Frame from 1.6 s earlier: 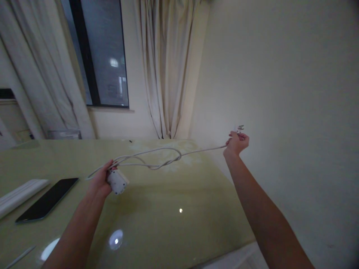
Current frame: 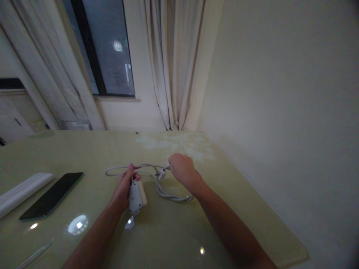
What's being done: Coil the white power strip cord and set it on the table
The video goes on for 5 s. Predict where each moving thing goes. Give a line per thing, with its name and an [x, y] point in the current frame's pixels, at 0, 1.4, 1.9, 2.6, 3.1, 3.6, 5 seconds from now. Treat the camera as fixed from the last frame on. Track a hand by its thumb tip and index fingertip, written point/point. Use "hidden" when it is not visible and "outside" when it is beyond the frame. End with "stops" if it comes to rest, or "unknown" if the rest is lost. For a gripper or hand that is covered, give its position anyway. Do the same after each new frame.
white power strip with cord: [138, 195] [145, 204] [150, 207] [138, 195] [135, 200] [145, 201] [142, 209]
left hand: [136, 163]/[138, 177] [147, 176]/[147, 167] [145, 183]/[156, 171] [140, 173]/[142, 166] [148, 179]/[148, 171] [158, 179]/[160, 177] [151, 176]/[150, 175]
right hand: [172, 164]/[171, 165] [156, 160]/[155, 154] [146, 158]/[149, 162] [239, 124]/[231, 129] [182, 135]/[182, 140] [169, 157]/[167, 156] [191, 168]/[191, 159]

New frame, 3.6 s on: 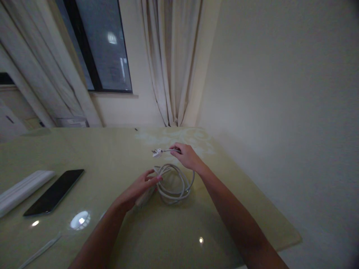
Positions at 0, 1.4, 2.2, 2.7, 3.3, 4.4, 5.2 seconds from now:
white power strip with cord: [148, 194] [145, 202] [150, 203] [157, 199] [162, 199] [149, 195] [144, 210]
left hand: [160, 174]/[161, 172] [153, 170]/[152, 170] [161, 176]/[155, 159] [155, 172]/[153, 161] [152, 175]/[154, 165] [151, 172]/[148, 167] [152, 169]/[156, 169]
right hand: [170, 152]/[168, 151] [192, 162]/[192, 154] [184, 169]/[177, 166] [183, 176]/[177, 167] [180, 172]/[176, 170] [204, 153]/[202, 163] [178, 176]/[177, 179]

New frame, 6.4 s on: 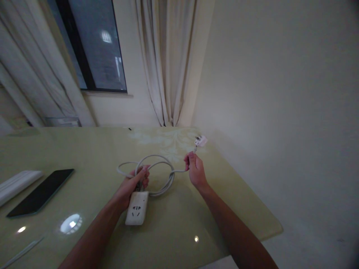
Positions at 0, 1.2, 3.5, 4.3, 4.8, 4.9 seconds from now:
white power strip with cord: [137, 208] [149, 209] [118, 189] [113, 159] [122, 151] [122, 151]
left hand: [150, 168]/[149, 169] [151, 173]/[148, 177] [127, 161]/[122, 158] [102, 159]/[103, 160] [125, 165]/[125, 160] [121, 164]/[122, 160]
right hand: [191, 152]/[184, 161] [164, 184]/[172, 194] [171, 164]/[166, 167] [169, 165]/[166, 169] stops

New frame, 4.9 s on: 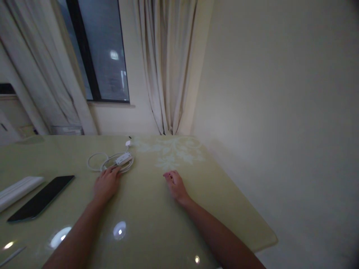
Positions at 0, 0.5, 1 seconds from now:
left hand: [120, 172]/[121, 168] [151, 180]/[155, 173] [165, 168]/[166, 176]
right hand: [165, 173]/[163, 177] [147, 185]/[146, 184] [149, 190]/[149, 189]

